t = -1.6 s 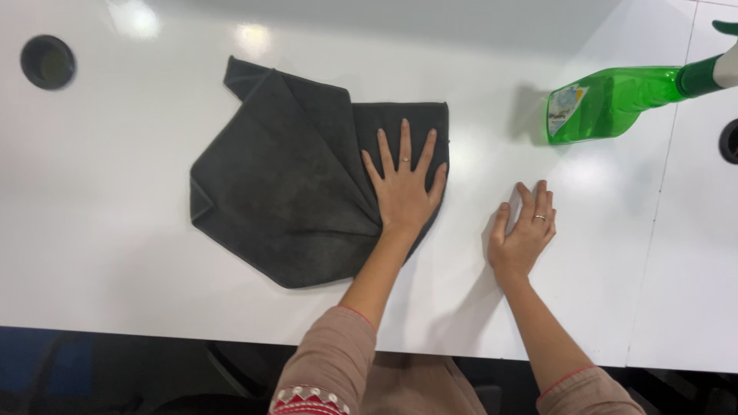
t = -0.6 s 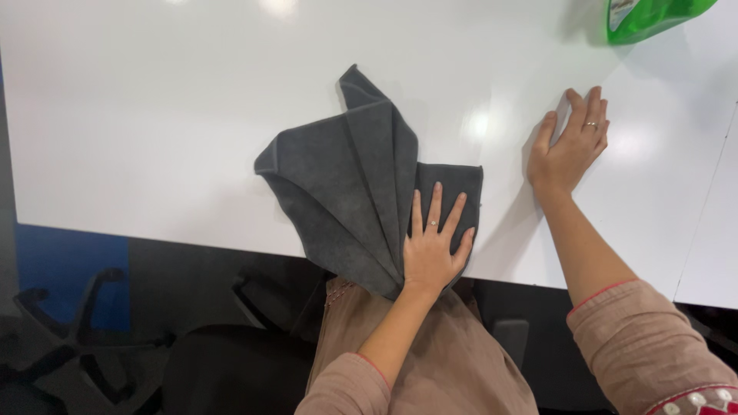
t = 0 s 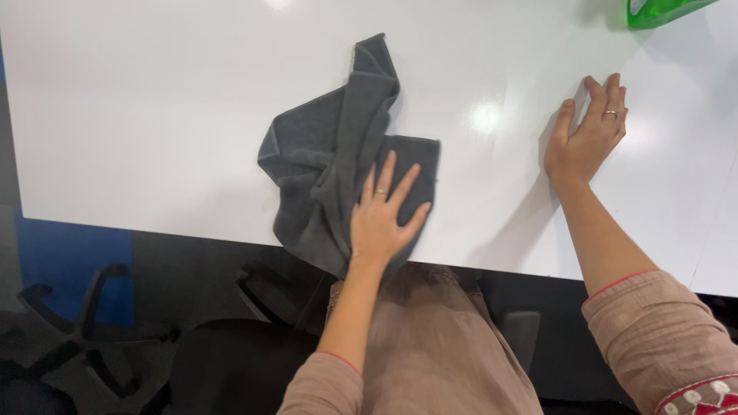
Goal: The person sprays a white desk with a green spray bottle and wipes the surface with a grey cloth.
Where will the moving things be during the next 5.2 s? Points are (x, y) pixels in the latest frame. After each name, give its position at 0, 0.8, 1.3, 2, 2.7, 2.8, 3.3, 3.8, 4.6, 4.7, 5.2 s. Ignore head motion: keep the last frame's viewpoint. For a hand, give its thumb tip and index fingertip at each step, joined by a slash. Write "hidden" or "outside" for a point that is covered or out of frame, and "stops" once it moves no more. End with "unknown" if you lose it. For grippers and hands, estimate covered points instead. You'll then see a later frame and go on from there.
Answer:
grey cloth: (346, 173) (231, 147) (338, 181) (372, 162) (351, 144) (350, 139) (359, 120) stops
green spray bottle: (663, 10) (663, 10) (663, 10) (663, 10) (663, 10) (663, 10) (663, 10) (732, 43) (610, 160) stops
left hand: (427, 206)/(418, 166) (331, 173)/(308, 136) (462, 199)/(460, 162) (484, 121)/(483, 81) (463, 62)/(461, 15) (463, 55)/(458, 9) (467, 40)/outside (492, 52)/outside stops
right hand: (570, 105)/(588, 80) (569, 106)/(591, 82) (571, 105)/(589, 80) (572, 97)/(592, 70) (547, 167)/(569, 143) (544, 172)/(574, 147) (650, 127)/outside outside (618, 90)/(624, 46) (618, 85)/(624, 48) (620, 98)/(637, 80)

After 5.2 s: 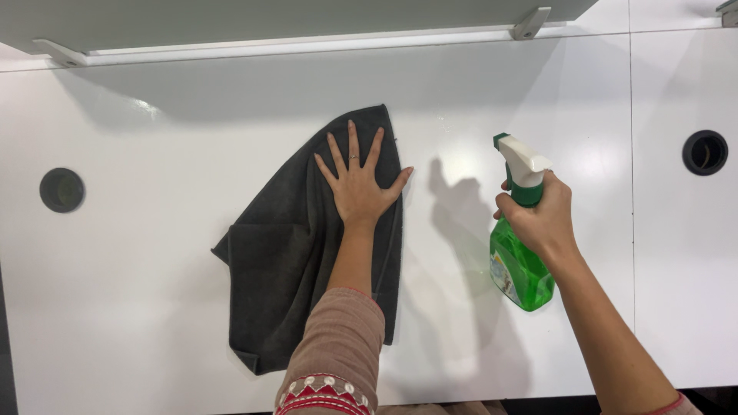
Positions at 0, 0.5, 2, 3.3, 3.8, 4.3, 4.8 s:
grey cloth: (311, 242) (311, 242) (311, 242) (311, 242) (311, 242) (308, 220) (321, 172)
green spray bottle: (521, 236) (541, 317) (599, 338) outside (710, 217) stops
left hand: (412, 172)/(381, 128) (412, 170)/(380, 128) (410, 173)/(378, 129) (402, 163)/(370, 122) (373, 150)/(366, 123) (366, 133)/(355, 104) (390, 77)/(369, 48)
right hand: (502, 198)/(511, 182) (509, 277)/(507, 253) (567, 285)/(574, 274) (686, 212)/outside (585, 188)/(588, 179) (603, 132)/(610, 107) (592, 126)/(600, 101)

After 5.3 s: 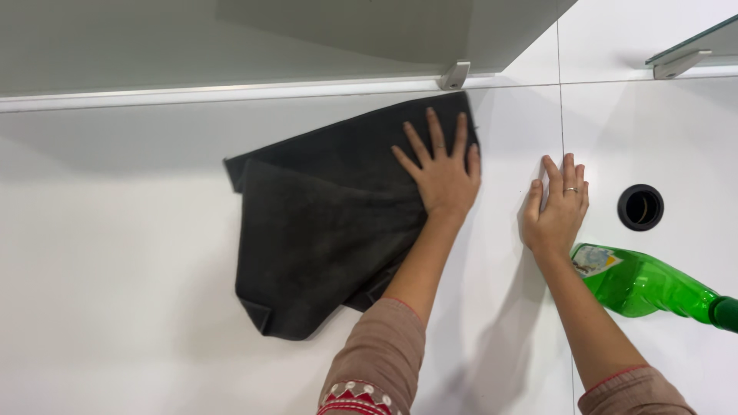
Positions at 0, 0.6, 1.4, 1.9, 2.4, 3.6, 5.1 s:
grey cloth: (340, 210) (314, 205) (328, 212) (338, 205) (349, 248) (258, 278) (358, 395)
left hand: (474, 148)/(461, 112) (394, 136)/(387, 98) (439, 166)/(423, 131) (462, 143)/(448, 108) (470, 245)/(458, 211) (332, 283)/(314, 250) (469, 408)/(461, 372)
right hand: (537, 183)/(545, 159) (538, 185)/(546, 160) (535, 182)/(544, 158) (530, 185)/(539, 160) (532, 183)/(540, 159) (496, 248)/(497, 230) (522, 322)/(530, 299)

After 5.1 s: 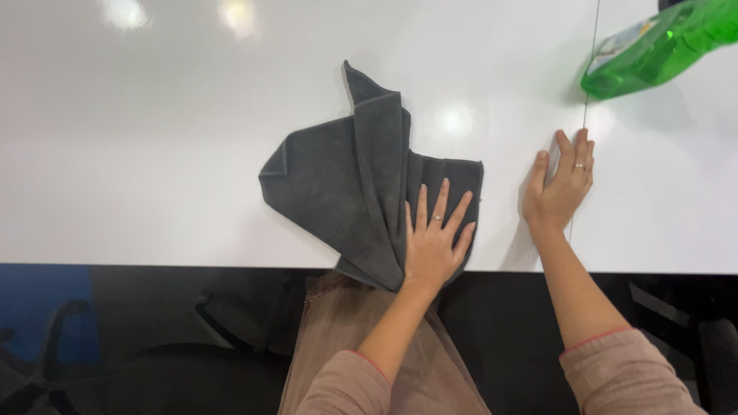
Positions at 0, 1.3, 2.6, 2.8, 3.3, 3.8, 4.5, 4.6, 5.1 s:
grey cloth: (369, 184) outside stops
black office chair: (600, 363) (600, 363) outside outside outside outside outside outside outside
left hand: (472, 227)/(470, 193) (518, 350)/(533, 321) outside outside outside outside outside/(645, 410) outside/(637, 406) (554, 379)/(531, 352)
right hand: (543, 156)/(558, 135) outside outside outside outside outside outside outside outside

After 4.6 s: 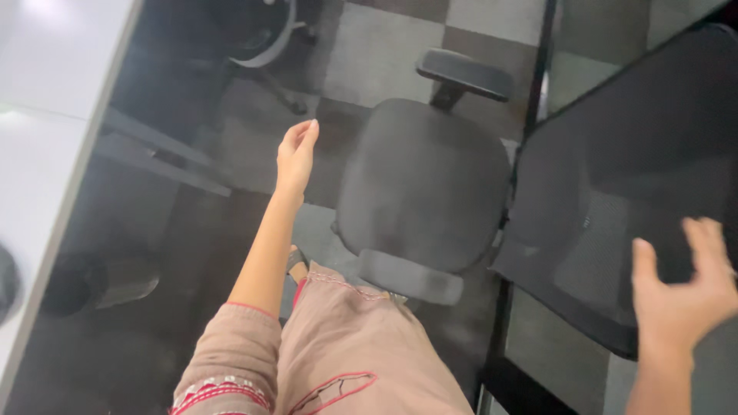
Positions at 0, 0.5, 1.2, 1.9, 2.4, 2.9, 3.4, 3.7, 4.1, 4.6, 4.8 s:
grey cloth: (8, 282) (8, 282) (8, 282) (8, 282) outside outside outside outside outside outside outside
left hand: (315, 125)/(315, 124) (203, 148)/(191, 143) outside (13, 120)/outside outside outside outside outside outside outside outside
right hand: (642, 256)/(684, 240) (404, 224)/(415, 167) (228, 187)/(244, 135) (117, 58)/(118, 3) outside outside outside outside outside outside outside

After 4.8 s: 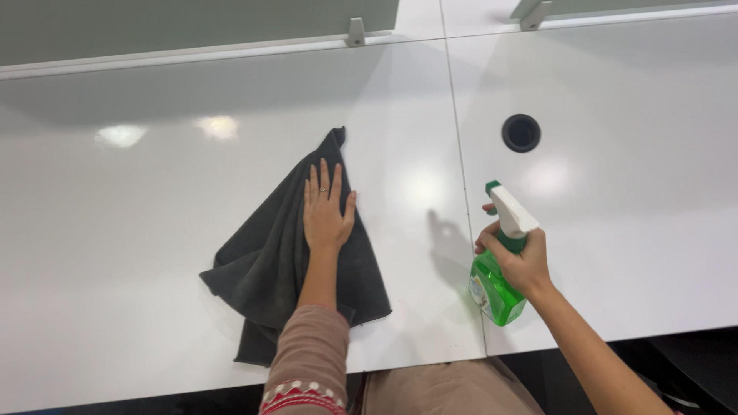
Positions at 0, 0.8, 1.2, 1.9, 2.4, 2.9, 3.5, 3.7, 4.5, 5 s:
green spray bottle: (502, 267) (487, 236) (489, 245) (512, 330) (534, 384) (559, 372) (596, 219) (597, 217) (662, 209) (661, 213)
left hand: (353, 192)/(337, 164) (352, 190)/(336, 163) (353, 189)/(335, 162) (353, 192)/(335, 165) (351, 195)/(332, 168) (350, 193)/(333, 167) (322, 187)/(315, 162) (318, 186)/(309, 162) stops
right hand: (485, 236)/(484, 211) (470, 202)/(472, 180) (476, 213)/(479, 192) (486, 296)/(482, 276) (507, 359)/(500, 335) (535, 343)/(529, 312) (600, 201)/(630, 176) (590, 204)/(643, 174) (633, 223)/(678, 229) (543, 240)/(543, 236)

